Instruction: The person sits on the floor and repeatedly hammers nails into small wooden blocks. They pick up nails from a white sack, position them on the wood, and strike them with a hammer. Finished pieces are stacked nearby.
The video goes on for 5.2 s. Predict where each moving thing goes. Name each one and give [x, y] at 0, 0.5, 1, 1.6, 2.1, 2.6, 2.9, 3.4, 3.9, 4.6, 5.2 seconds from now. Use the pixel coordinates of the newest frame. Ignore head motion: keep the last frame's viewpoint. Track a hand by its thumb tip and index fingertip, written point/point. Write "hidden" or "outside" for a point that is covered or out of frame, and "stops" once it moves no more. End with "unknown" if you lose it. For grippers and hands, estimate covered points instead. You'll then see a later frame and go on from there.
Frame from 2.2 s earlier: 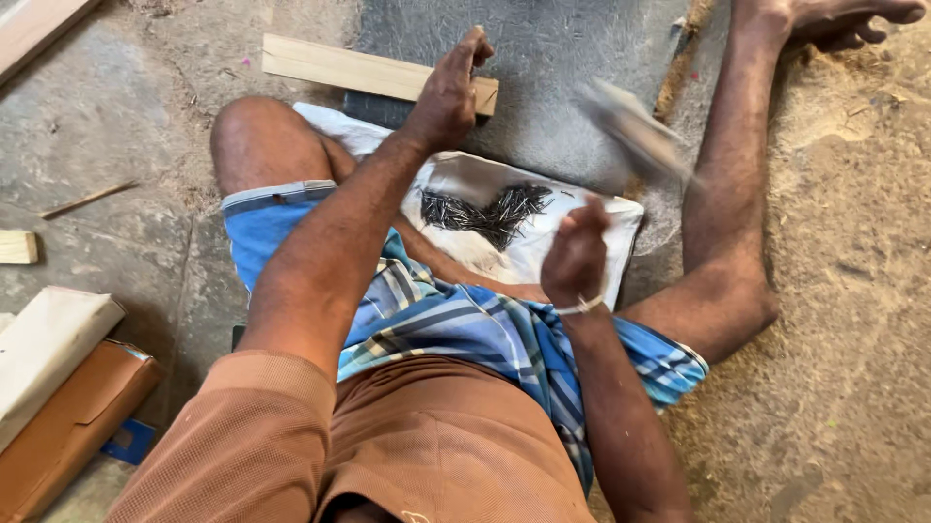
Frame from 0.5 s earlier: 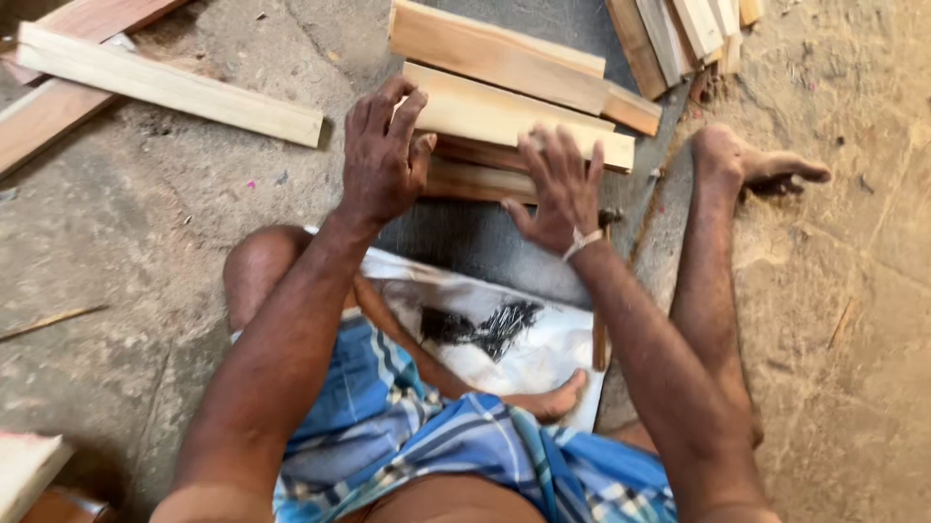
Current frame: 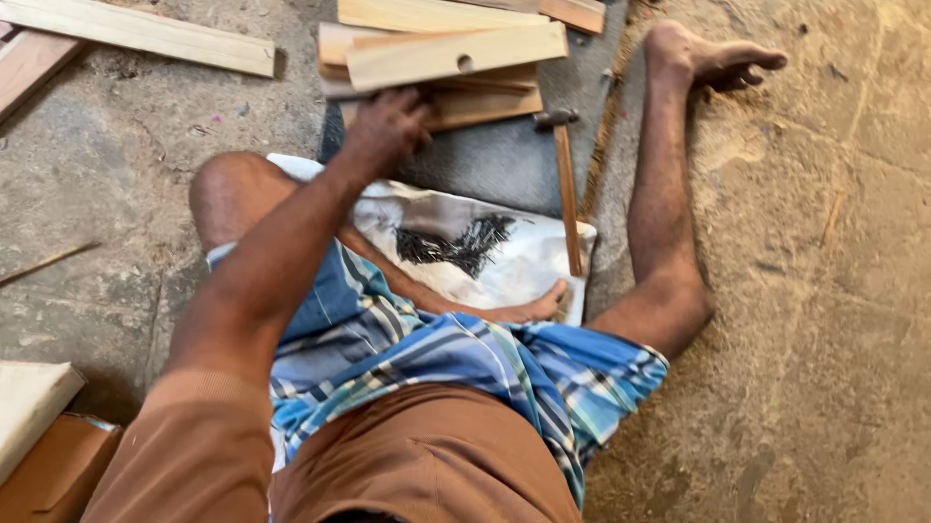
wooden-handled hammer: [566, 186] [566, 186] [566, 186] [546, 168] [497, 184] [513, 168] [484, 161] [502, 172] [536, 178] [499, 179] [496, 183]
two-tone streaked wooden slat: [451, 109] [396, 131] [357, 116] [357, 116] [342, 108] [337, 112] [333, 111] [341, 123] [347, 90] [353, 108] [353, 108]
left hand: [427, 152]/[428, 127] [373, 139]/[376, 132] [467, 246]/[472, 228] [448, 213]/[451, 203] [400, 120]/[405, 115] [443, 133]/[442, 110] [443, 133]/[441, 110] [442, 156]/[434, 98] [378, 116]/[373, 76] [461, 230]/[463, 216] [450, 212]/[453, 205]
right hand: [641, 284]/[666, 269] [613, 283]/[623, 282] [593, 423]/[594, 413] [531, 221]/[536, 230] [493, 236]/[499, 242] [510, 220]/[515, 233] [501, 219]/[517, 208] [512, 230]/[525, 223] [518, 227]/[520, 242] [499, 229]/[501, 241] [492, 234]/[496, 244]

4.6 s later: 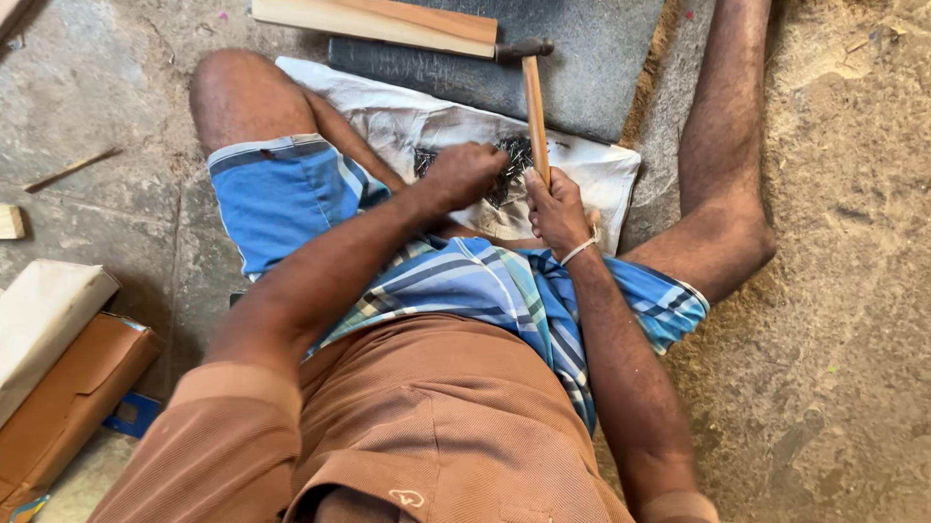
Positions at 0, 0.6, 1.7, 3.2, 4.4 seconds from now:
wooden-handled hammer: [535, 116] [531, 121] [540, 94] [600, 133] [555, 129]
two-tone streaked wooden slat: [375, 20] [375, 20] [357, 27] hidden hidden
left hand: [492, 173]/[495, 157] [478, 151]/[482, 144] [468, 42]/[476, 34] outside [487, 167]/[483, 160]
right hand: [531, 174]/[532, 189] [522, 179]/[526, 191] [535, 163]/[554, 153] [565, 175]/[564, 186] [531, 175]/[534, 189]

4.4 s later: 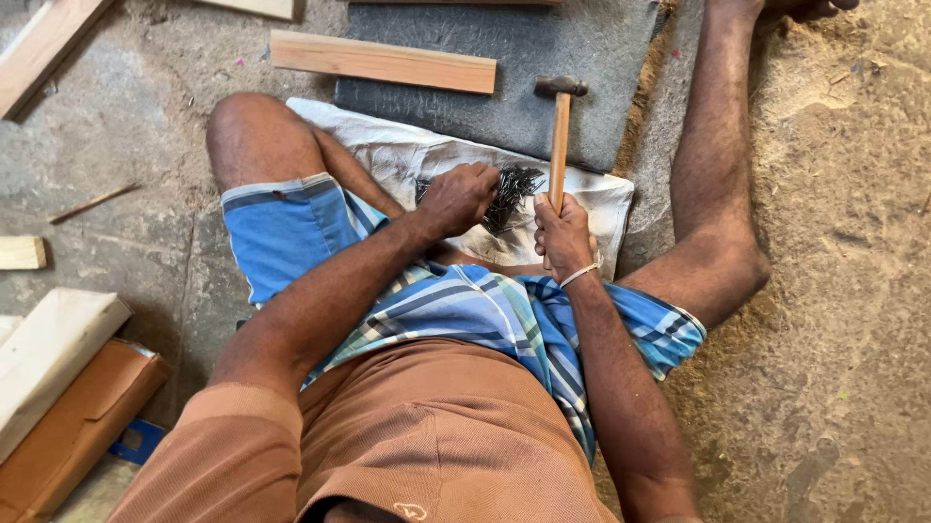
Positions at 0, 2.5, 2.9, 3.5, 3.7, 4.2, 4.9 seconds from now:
wooden-handled hammer: [560, 153] [589, 139] [528, 129] [554, 126] [547, 127] [556, 134] [558, 134]
pinkish wooden slat: [383, 61] [397, 38] [371, 48] stops
left hand: [494, 188]/[491, 182] [354, 32]/[341, 2] [459, 102]/[461, 70] [487, 205]/[496, 201] [483, 204]/[496, 196] [486, 204]/[492, 201] [464, 59]/[473, 48]
right hand: [537, 196]/[540, 210] [568, 190]/[566, 207] [531, 193]/[531, 199] [539, 182]/[539, 196] [533, 183]/[535, 197] [535, 184]/[540, 197] [541, 178]/[534, 185]

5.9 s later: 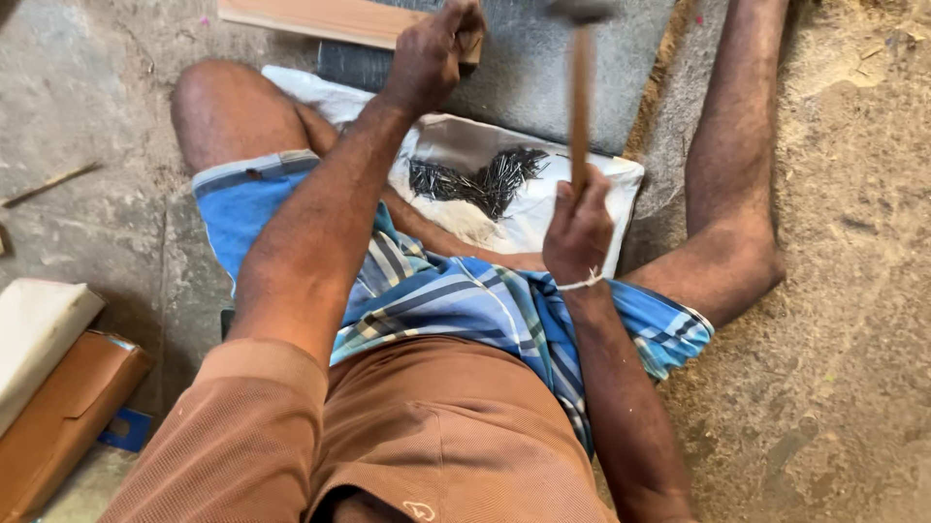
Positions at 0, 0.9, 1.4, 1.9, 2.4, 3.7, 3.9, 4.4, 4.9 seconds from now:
wooden-handled hammer: [580, 102] [587, 140] [593, 129] [549, 145] [554, 136] [539, 110] [634, 120] [583, 140] [574, 138]
orange-tan wooden slat: outside outside outside [368, 90] [368, 90] [343, 43] [350, 44] [377, 50] [404, 55]
right hand: [563, 184]/[583, 171] [571, 190]/[559, 192] [575, 182]/[562, 184] [537, 196]/[533, 209] [538, 189]/[539, 203] [546, 186]/[568, 169] [582, 204]/[600, 182] [562, 194]/[560, 203] [557, 186]/[552, 200]

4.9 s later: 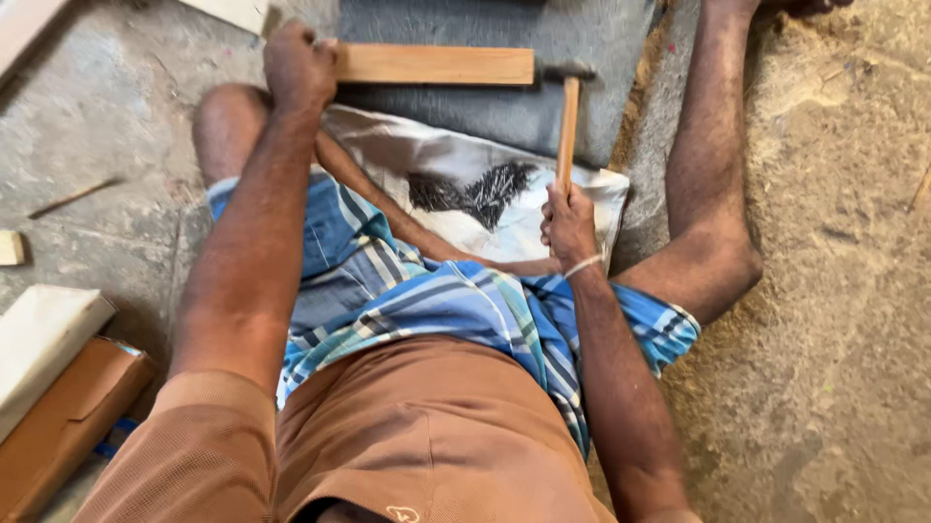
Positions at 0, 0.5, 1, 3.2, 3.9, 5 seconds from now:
wooden-handled hammer: [567, 138] [543, 140] [541, 144] [582, 139] [577, 139] [553, 137]
orange-tan wooden slat: [415, 65] [378, 63] [378, 63] hidden hidden hidden
left hand: [326, 33]/[299, 10] [495, 206]/[495, 202] [483, 152]/[487, 139] outside [447, 120]/[453, 96] [474, 64]/[491, 43]
right hand: [553, 182]/[548, 196] [535, 194]/[535, 209] [536, 193]/[534, 208] [564, 188]/[560, 200] [560, 190]/[557, 203] [540, 188]/[534, 195]

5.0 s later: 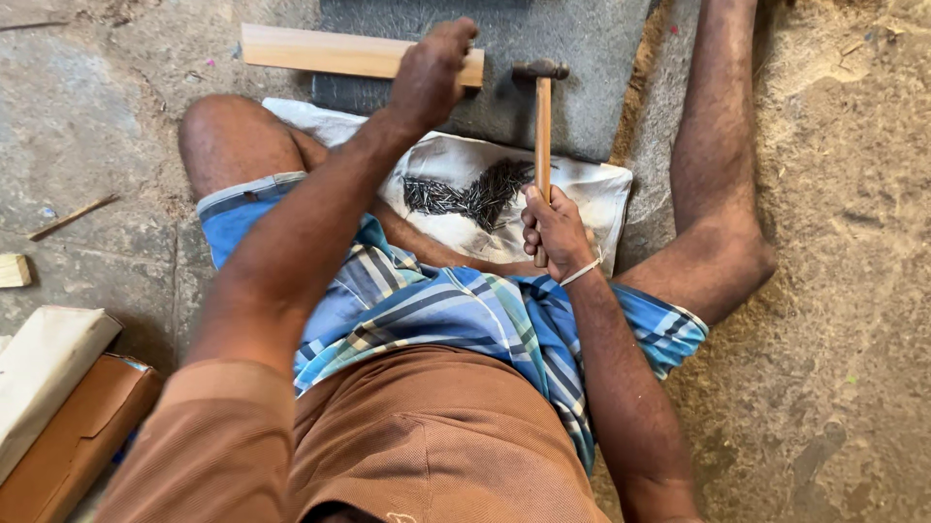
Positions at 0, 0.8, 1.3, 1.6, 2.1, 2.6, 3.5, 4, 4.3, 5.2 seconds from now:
wooden-handled hammer: [543, 138] [559, 116] [569, 124] [578, 139] [543, 144] [538, 149] [538, 125] [557, 115] [518, 119] [580, 138]
light yellow wooden slat: [361, 55] [354, 45] [359, 56] [376, 60] [398, 64] [361, 56] [347, 53] [347, 53] [353, 57] hidden
left hand: [457, 62]/[474, 39] [472, 58]/[478, 29] [485, 79]/[498, 44] unknown
right hand: [531, 192]/[526, 198] [550, 188]/[570, 175] [556, 193]/[567, 188] [558, 190]/[556, 206] [530, 197]/[530, 209] [530, 204]/[528, 213] [532, 181]/[541, 188] [553, 187]/[565, 179] [529, 190]/[545, 182] [557, 191]/[554, 204]

